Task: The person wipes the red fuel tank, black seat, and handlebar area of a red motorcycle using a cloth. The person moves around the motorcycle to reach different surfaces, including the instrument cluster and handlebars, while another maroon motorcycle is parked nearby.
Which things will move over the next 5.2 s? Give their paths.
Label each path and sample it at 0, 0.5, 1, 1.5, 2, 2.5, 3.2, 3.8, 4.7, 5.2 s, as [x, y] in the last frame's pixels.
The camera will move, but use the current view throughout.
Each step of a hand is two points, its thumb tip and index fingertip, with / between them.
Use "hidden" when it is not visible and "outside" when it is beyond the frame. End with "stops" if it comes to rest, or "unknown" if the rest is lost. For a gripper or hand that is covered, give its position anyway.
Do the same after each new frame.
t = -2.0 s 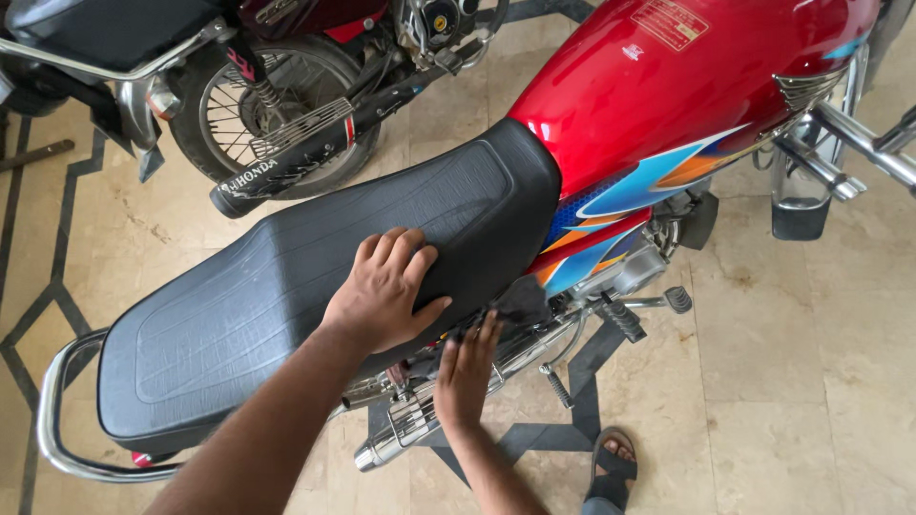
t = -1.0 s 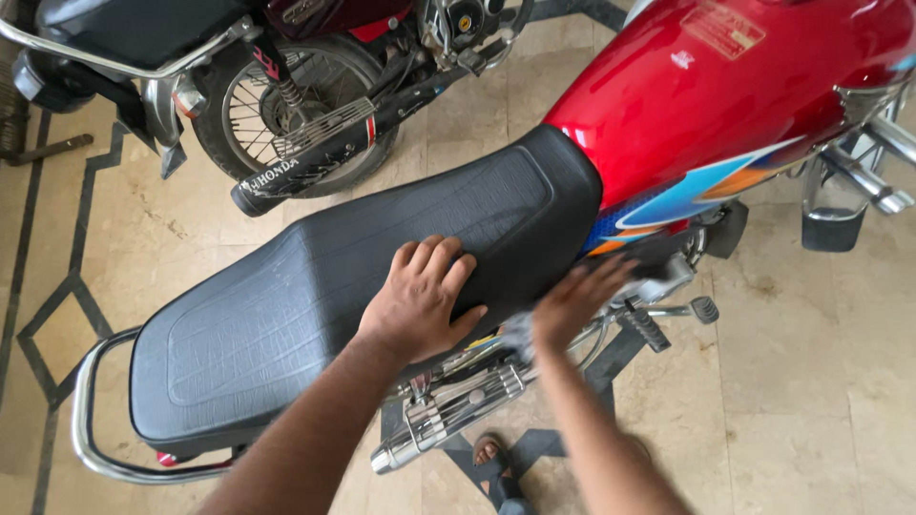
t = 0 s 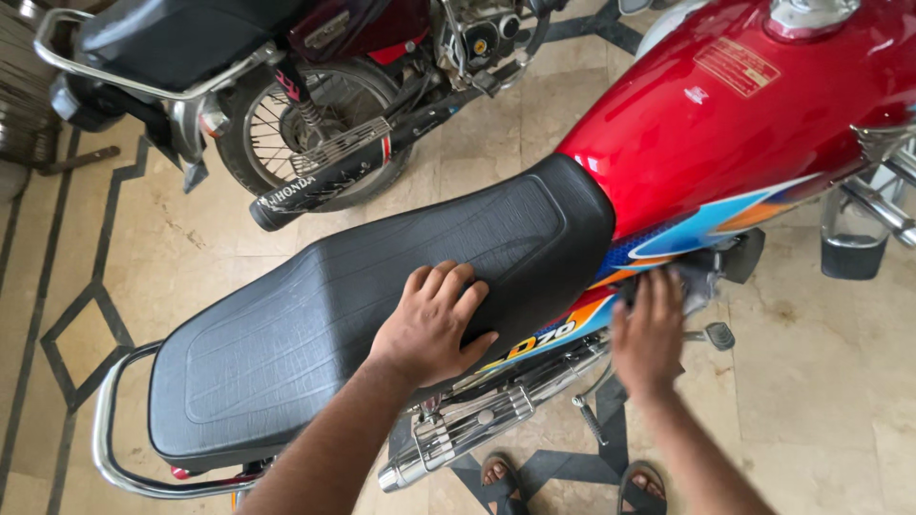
dark grey cloth: [684, 280] [702, 254] [563, 364] [550, 357] [612, 318] [680, 278] [720, 203] [697, 170] [699, 181] [701, 177]
left hand: [492, 338]/[480, 283] [493, 336]/[479, 282] [492, 337]/[478, 284] [490, 336]/[476, 282] [492, 337]/[478, 284] [495, 341]/[483, 288] [495, 343]/[481, 292] [496, 341]/[483, 291] [504, 338]/[489, 291] [531, 266]/[499, 241]
right hand: [617, 302]/[639, 273] [669, 270]/[691, 247] [570, 335]/[577, 308] [488, 371]/[524, 349] [592, 309]/[622, 315] [629, 284]/[674, 267] [753, 140]/[789, 94] [735, 78]/[733, 68] [678, 113]/[679, 74] [689, 114]/[697, 85]

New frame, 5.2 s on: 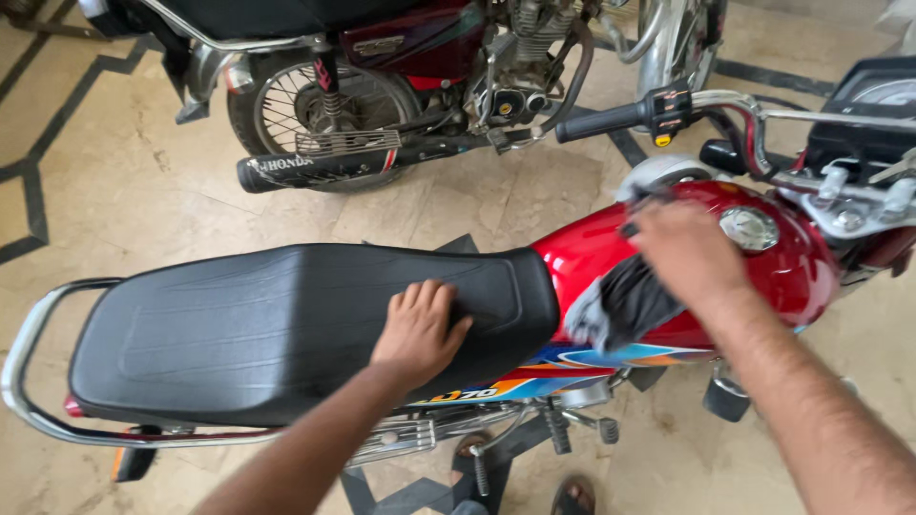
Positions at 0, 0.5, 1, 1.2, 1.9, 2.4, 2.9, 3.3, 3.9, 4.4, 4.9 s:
dark grey cloth: [630, 298] [581, 291] [542, 239] [593, 252] [568, 226] [538, 232] [562, 244] [539, 223] [548, 236] [557, 247] [617, 245]
left hand: [472, 325]/[452, 291] [529, 303]/[513, 254] [526, 302]/[507, 257] [523, 303]/[509, 254] stops
right hand: [637, 245]/[651, 225] [585, 258]/[590, 213] [567, 212]/[578, 199] [612, 205]/[623, 204] [597, 200]/[615, 197] [564, 204]/[560, 206] [588, 265]/[580, 231] [528, 252]/[539, 225] [554, 205]/[566, 215] [560, 305]/[563, 264] [619, 307]/[621, 269]

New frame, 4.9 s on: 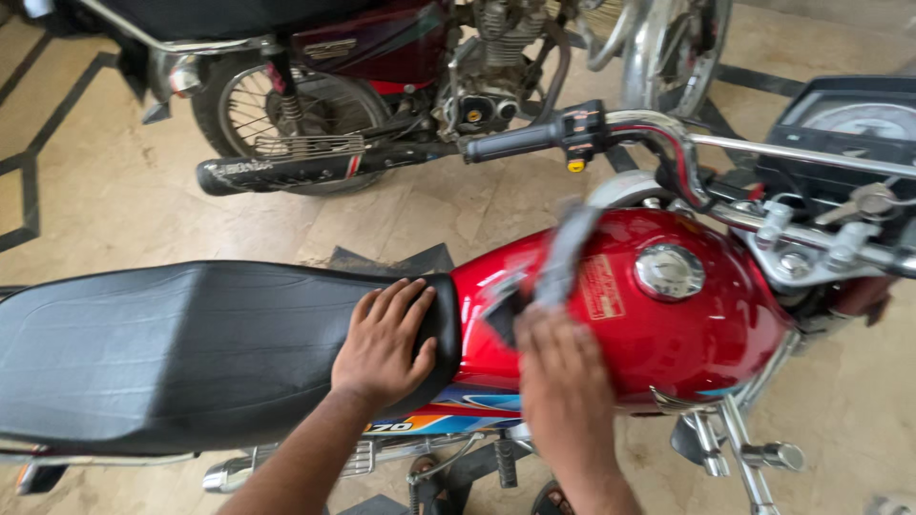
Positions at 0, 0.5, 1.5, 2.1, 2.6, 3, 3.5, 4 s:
dark grey cloth: [541, 283] [763, 293] [670, 351] [699, 357] [700, 378] [580, 361] [703, 370] [714, 358]
right hand: [538, 354]/[543, 311] [735, 344]/[765, 318] [639, 405]/[673, 356] [661, 398]/[689, 354] [666, 422]/[676, 386] [562, 402]/[578, 359] [670, 408]/[690, 380] [688, 392]/[708, 369]

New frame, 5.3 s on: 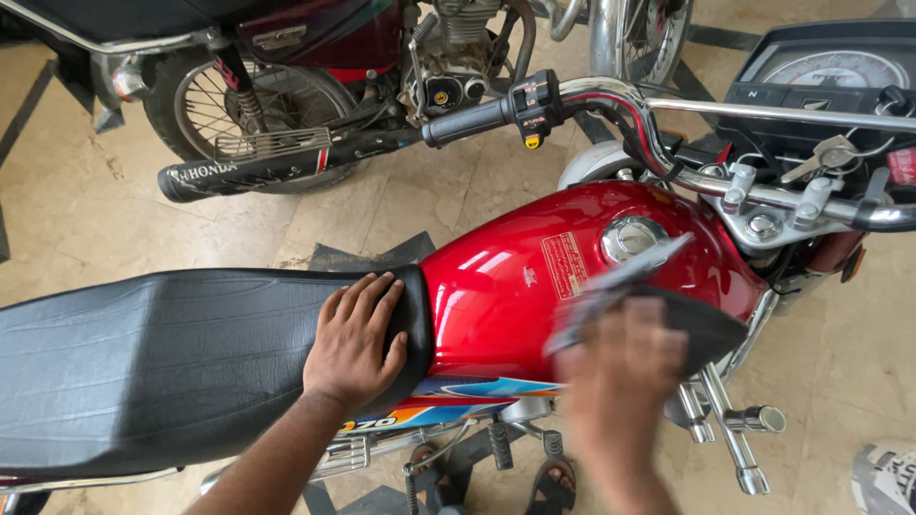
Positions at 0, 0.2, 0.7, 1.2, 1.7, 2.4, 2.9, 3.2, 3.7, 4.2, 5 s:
dark grey cloth: [651, 308] [645, 342] [613, 335] [695, 260] [723, 283] [604, 346] [669, 280] [625, 361] [590, 291] [524, 246] [506, 113]
right hand: [573, 349]/[605, 318] [495, 391]/[483, 340] [496, 433]/[466, 400] [675, 286]/[707, 253] [692, 325]/[735, 292] [560, 383]/[593, 334] [653, 308]/[745, 282] [508, 407]/[497, 332] [455, 352]/[449, 298] [489, 318]/[477, 283] [510, 151]/[505, 77]

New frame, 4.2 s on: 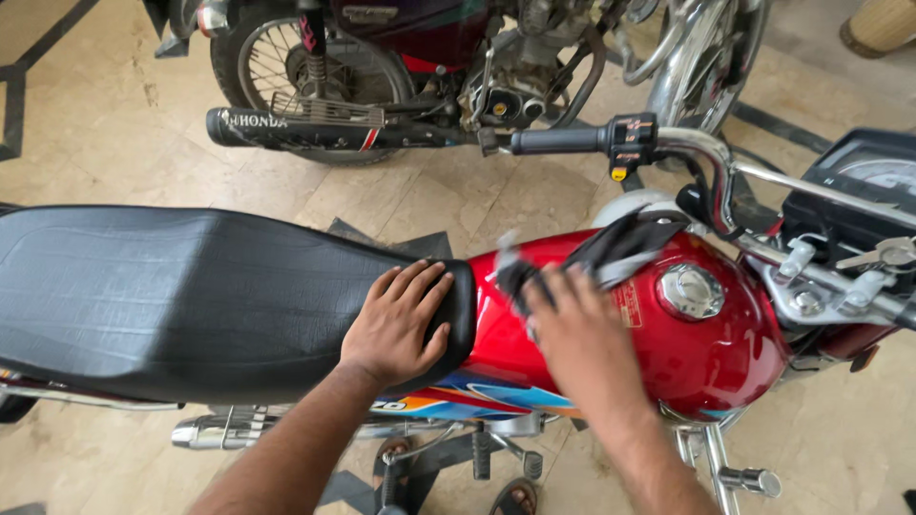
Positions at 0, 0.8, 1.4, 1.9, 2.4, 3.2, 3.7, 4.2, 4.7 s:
dark grey cloth: [590, 260] [602, 130] [582, 183] [511, 173] [603, 124] [737, 172] [882, 259] [774, 214] [888, 239]
left hand: [449, 324]/[447, 268] [450, 320]/[448, 264] [468, 288]/[456, 265] [463, 280]/[453, 258] [463, 280]/[453, 258] [465, 283]/[455, 260] [462, 280]/[455, 259] [459, 277]/[452, 255] [467, 286]/[482, 256]
right hand: [540, 321]/[534, 285] [594, 166]/[614, 96] [589, 164]/[609, 128] [498, 147]/[522, 135] [636, 124]/[624, 99] [743, 179]/[766, 154] outside [806, 201]/[818, 166] outside

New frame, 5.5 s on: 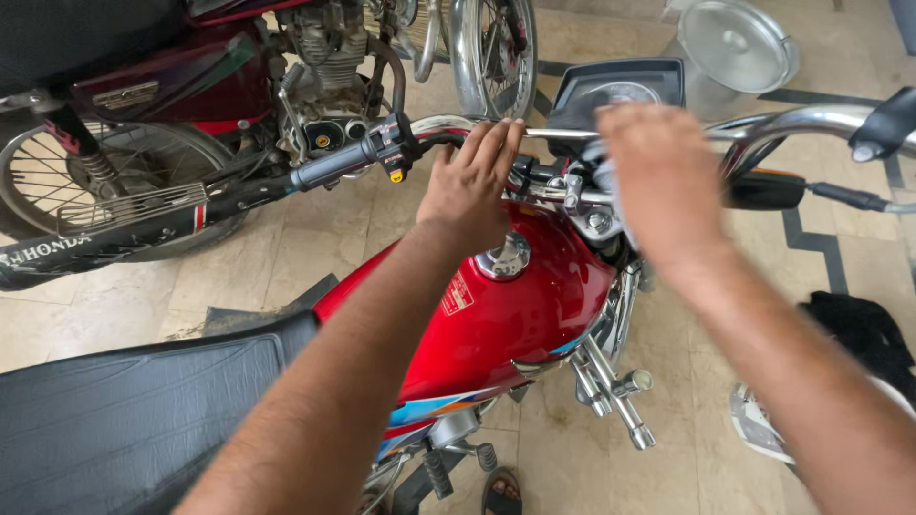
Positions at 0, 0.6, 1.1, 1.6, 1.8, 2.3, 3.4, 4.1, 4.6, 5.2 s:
dark grey cloth: [607, 164] [574, 168] [545, 184] [588, 171] [572, 170] [605, 180] [901, 177] [829, 125] [809, 86] [734, 145]
left hand: [496, 214]/[514, 122] [490, 219]/[509, 125] [498, 219]/[503, 127] [477, 213]/[481, 135] [487, 218]/[478, 139] [545, 200]/[514, 145] [843, 202]/[723, 185] outside/[852, 160] outside/[888, 188] outside/[870, 202]
right hand: [618, 145]/[610, 107] [606, 166]/[595, 134] [567, 163]/[558, 132] [614, 176]/[596, 136] [596, 172]/[569, 147] [644, 153]/[630, 162] outside/[884, 124] [870, 171]/[839, 139] [851, 93]/[827, 56] [806, 216]/[739, 167]

